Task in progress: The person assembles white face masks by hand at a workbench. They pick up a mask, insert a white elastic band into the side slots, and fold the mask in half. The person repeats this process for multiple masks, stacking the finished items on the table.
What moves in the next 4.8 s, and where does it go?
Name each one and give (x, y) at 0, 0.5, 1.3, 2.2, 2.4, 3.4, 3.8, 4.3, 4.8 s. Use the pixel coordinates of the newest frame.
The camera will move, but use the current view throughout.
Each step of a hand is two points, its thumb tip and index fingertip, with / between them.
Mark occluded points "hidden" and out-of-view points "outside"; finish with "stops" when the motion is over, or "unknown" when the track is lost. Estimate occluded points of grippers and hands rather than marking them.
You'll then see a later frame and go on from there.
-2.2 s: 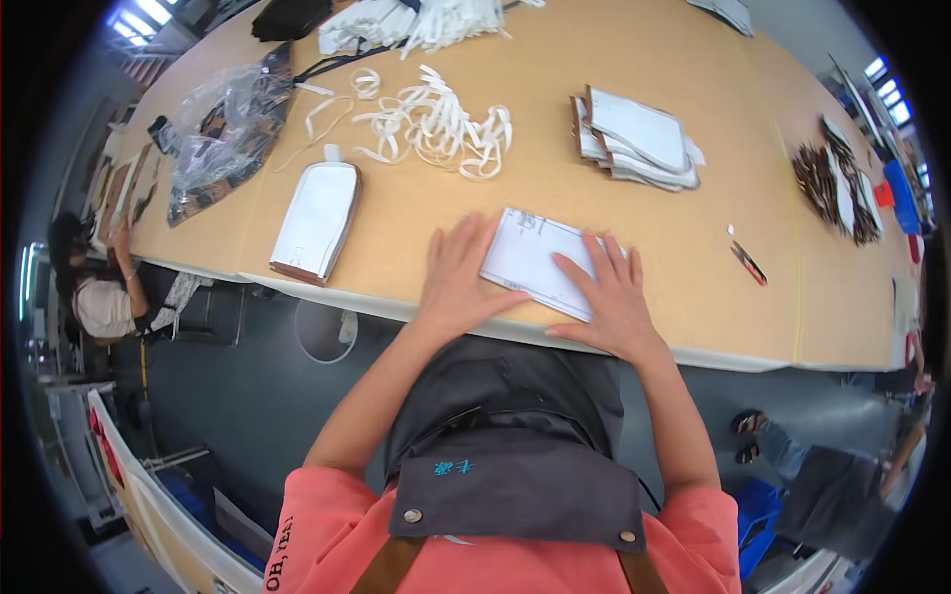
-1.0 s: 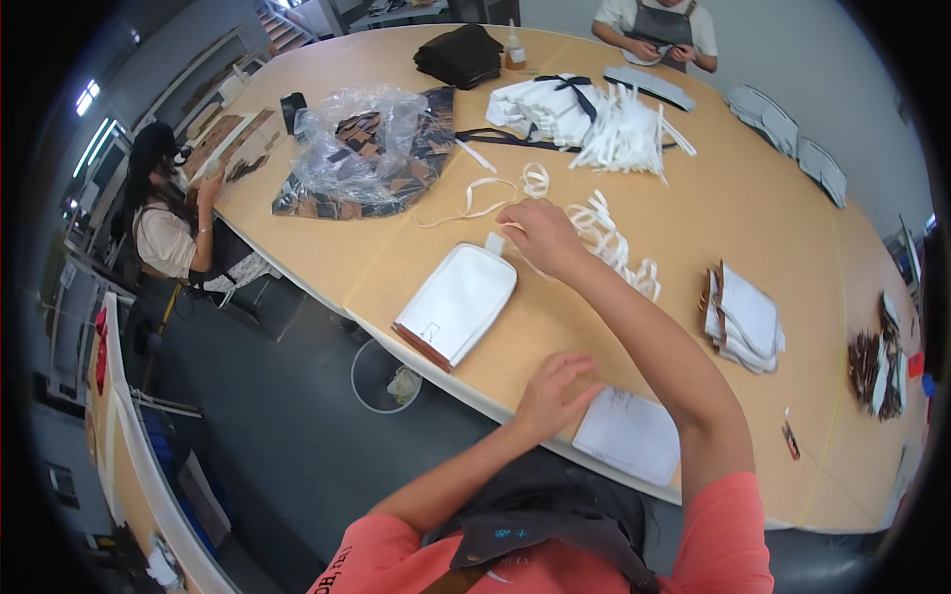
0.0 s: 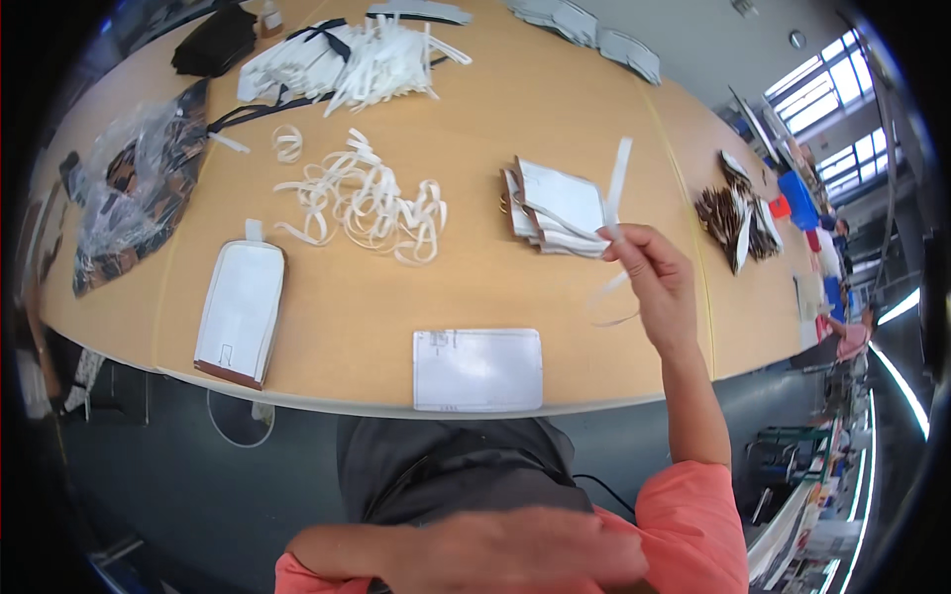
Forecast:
narrow white band: (617, 252) (615, 393) (611, 406) (711, 333) (712, 335) (554, 295) (527, 282) (510, 271) (510, 267)
left hand: outside/(609, 526) (492, 343)/(504, 352) (507, 417)/(497, 367) (459, 409)/(458, 358) (463, 401)/(454, 344) (430, 370)/(422, 334) (443, 373)/(435, 344) (431, 363)/(425, 330) (428, 357)/(414, 307)
right hand: (619, 244)/(604, 232) (600, 399)/(593, 392) (606, 377)/(593, 367) (705, 362)/(704, 352) (627, 322)/(623, 316) (480, 305)/(470, 297) (458, 308)/(443, 300) (463, 316)/(442, 310) (466, 319)/(445, 313)

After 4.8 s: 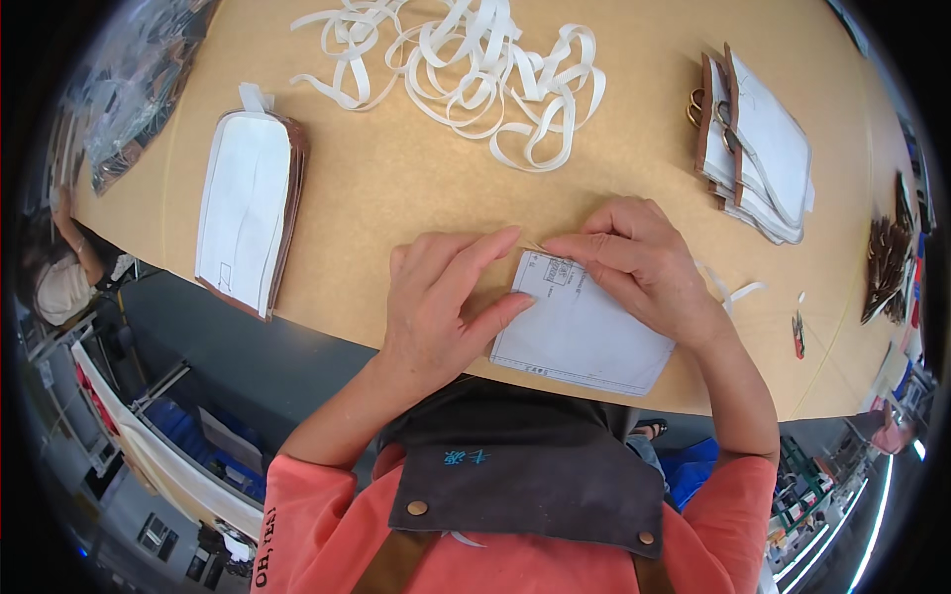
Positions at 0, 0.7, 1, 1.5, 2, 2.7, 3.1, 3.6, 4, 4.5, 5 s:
narrow white band: (700, 267) (707, 271) (710, 275) (710, 276) (711, 277) (719, 289) (721, 293) (723, 292) (670, 280) (695, 301) (695, 302)
left hand: (515, 302)/(513, 232) (512, 300)/(526, 228) (517, 295)/(526, 236) (517, 295)/(522, 245) (518, 293)/(525, 246) (515, 293)/(520, 249) (514, 294)/(521, 247) (521, 360)/(559, 252) (515, 377)/(557, 258) (507, 371)/(550, 255) (509, 371)/(549, 252)
right hand: (589, 265)/(561, 250) (587, 262)/(560, 251) (584, 259)/(559, 248) (585, 258)/(559, 246) (584, 256)/(560, 245) (602, 261)/(580, 250) (610, 264)/(589, 257) (610, 261)/(592, 255) (675, 280)/(673, 273) (704, 306)/(707, 300) (705, 308)/(709, 306)

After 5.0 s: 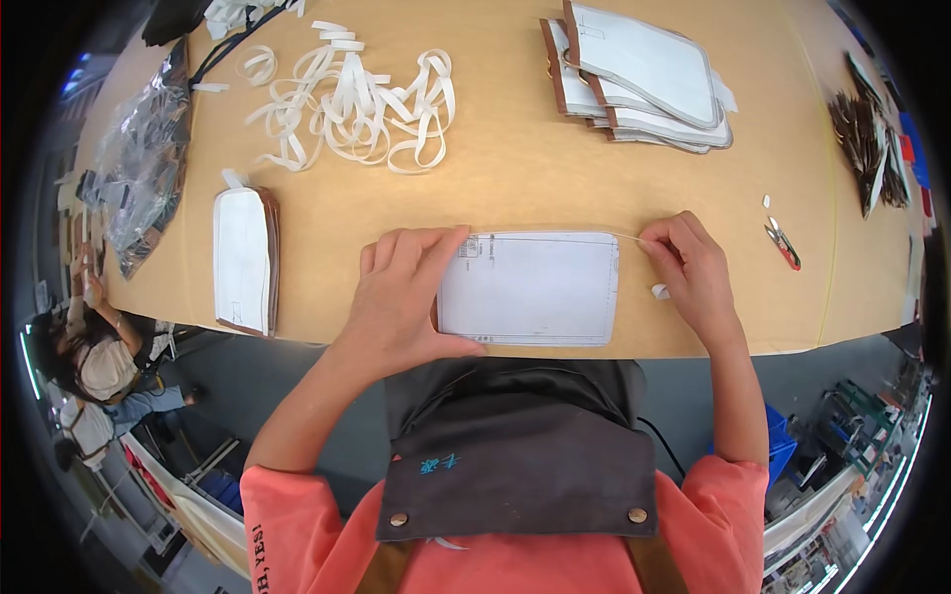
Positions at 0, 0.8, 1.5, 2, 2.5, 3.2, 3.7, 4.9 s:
white rectangular panel with printed markings: (529, 288) (525, 267) (524, 256) (523, 255) (521, 249) (530, 244) (545, 238) (545, 224)
narrow white band: (626, 236) (622, 256) (636, 255) (640, 248) (623, 249) (614, 242) (621, 219) (624, 211)
left hand: (468, 348)/(460, 232) (467, 332)/(449, 229) (473, 321)/(450, 224) (470, 320)/(449, 225) (475, 314)/(445, 223) (488, 307)/(449, 223) (513, 306)/(465, 231) (600, 284)/(515, 185)
right hand: (651, 243)/(654, 240) (642, 292)/(648, 288) (673, 317)/(684, 322) (686, 294)/(691, 294) (657, 317)/(663, 317) (628, 314)/(632, 315) (596, 287)/(604, 286) (576, 309)/(584, 296)

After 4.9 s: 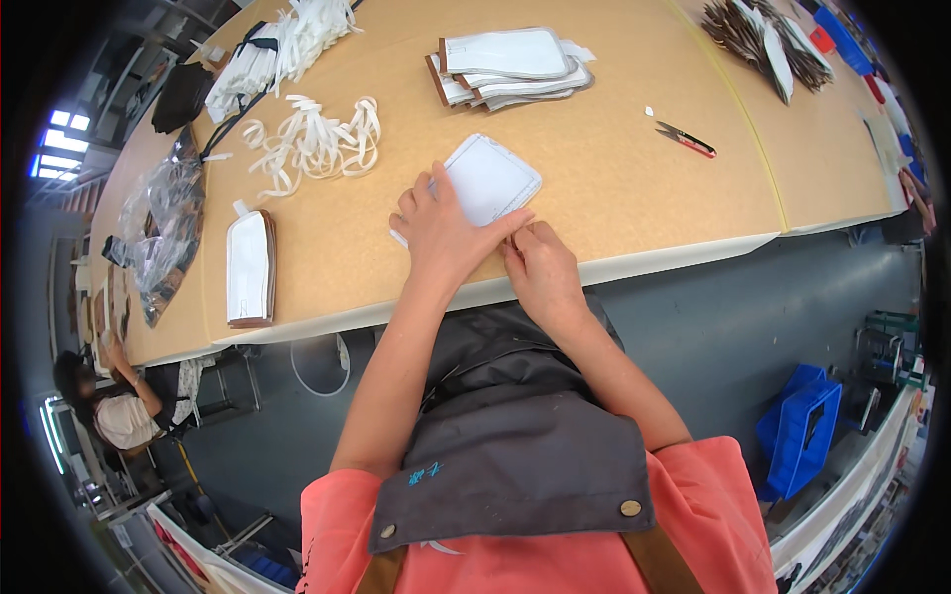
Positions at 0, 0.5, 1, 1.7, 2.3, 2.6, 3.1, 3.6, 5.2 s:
white rectangular panel with printed markings: (468, 193) (464, 203) (463, 219) (464, 218) (466, 215) (466, 214) (455, 207) hidden (447, 209)
narrow white band: (517, 157) (518, 169) (463, 293) (473, 265) (466, 262) (464, 260) (444, 260) (430, 264) hidden
left hand: (522, 222)/(436, 169) (507, 231)/(454, 155) (518, 250)/(476, 147) (431, 296)/(422, 286) (421, 277)/(409, 280) (420, 276)/(408, 278) (419, 274)/(409, 274) (421, 276)/(401, 261) (425, 269)/(396, 184)
right hand: (509, 250)/(513, 238) (537, 255)/(538, 224) (529, 262)/(475, 173) (525, 252)/(472, 188) unknown

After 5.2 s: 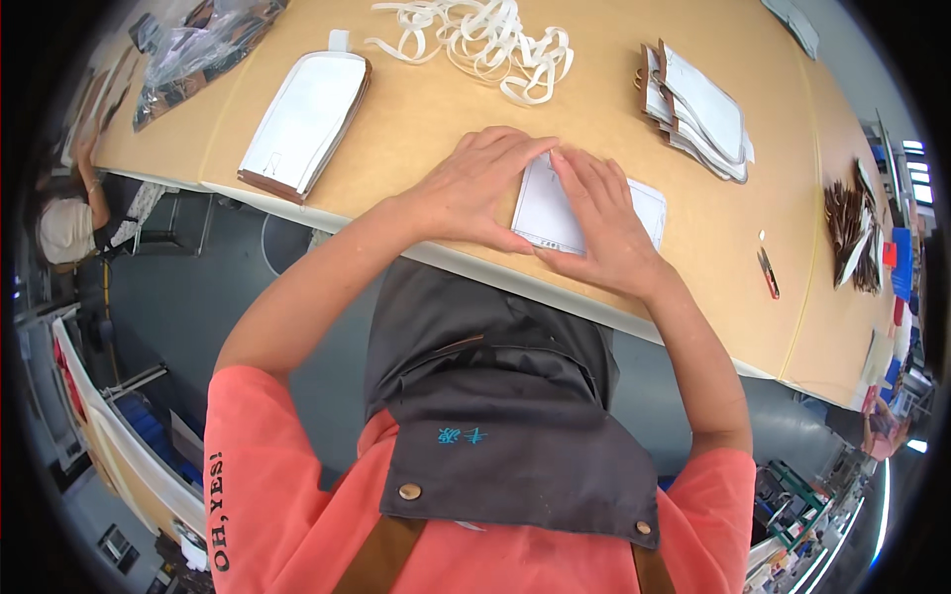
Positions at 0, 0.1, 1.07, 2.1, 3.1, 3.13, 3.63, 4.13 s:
white rectangular panel with printed markings: (588, 205) (589, 211) (614, 202) (618, 306) (625, 289) (624, 290) (611, 288) (610, 287)
narrow white band: hidden hidden (620, 275) (609, 399) stops
left hand: (525, 243)/(554, 143) (522, 243)/(554, 147) (530, 271)/(488, 130) (628, 352)/(599, 175) (605, 307)/(603, 288) (604, 305)/(601, 287) (586, 305)/(576, 301) (596, 299)/(582, 292)
right hand: (549, 253)/(562, 156) (561, 258)/(574, 159) (597, 252)/(653, 146) (592, 374)/(623, 249) (588, 347)/(650, 241) (587, 346)/(651, 241) (569, 344)/(637, 243) (577, 336)/(634, 238)

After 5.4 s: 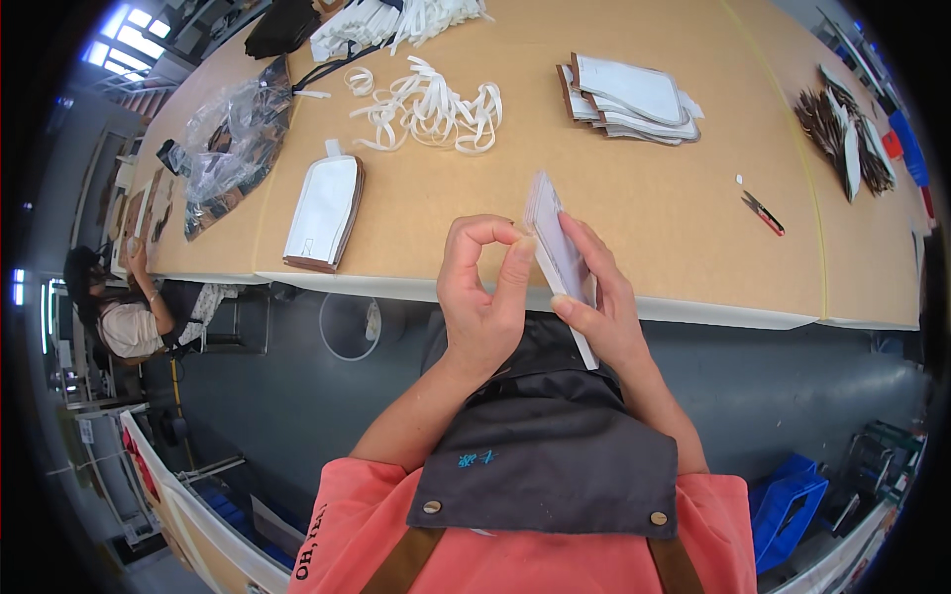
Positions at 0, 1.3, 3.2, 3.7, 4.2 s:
white rectangular panel with printed markings: (563, 263) (567, 268) (611, 287) (641, 278) (636, 262)
narrow white band: (587, 353) (587, 356) (610, 240) (629, 246) (613, 239)
right hand: (550, 308)/(567, 218) (558, 305)/(570, 219) (595, 333)/(591, 277) (625, 308)/(606, 279) (615, 288)/(594, 267)

